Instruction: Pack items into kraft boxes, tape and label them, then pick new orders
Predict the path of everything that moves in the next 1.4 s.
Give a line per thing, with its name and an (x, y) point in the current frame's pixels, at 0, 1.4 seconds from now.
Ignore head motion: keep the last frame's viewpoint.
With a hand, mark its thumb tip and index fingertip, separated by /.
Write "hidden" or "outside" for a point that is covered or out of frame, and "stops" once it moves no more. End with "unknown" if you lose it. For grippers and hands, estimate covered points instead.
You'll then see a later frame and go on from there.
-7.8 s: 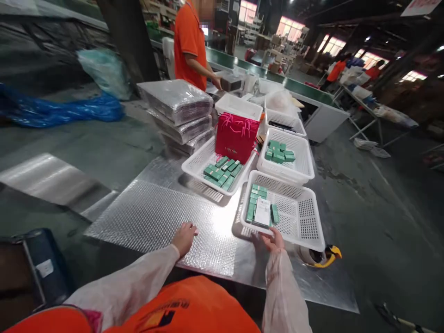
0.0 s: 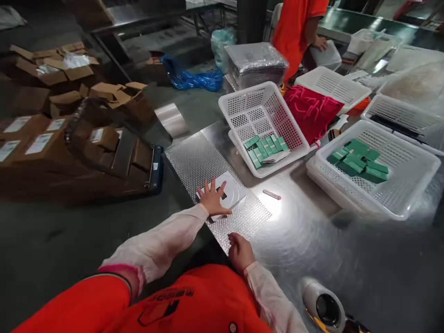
bubble wrap sheet: (215, 190) (197, 167)
small flat white box: (228, 192) (207, 187)
left hand: (231, 213)/(225, 181) (222, 203)/(226, 189)
right hand: (233, 242)/(231, 234) (217, 172)/(219, 173)

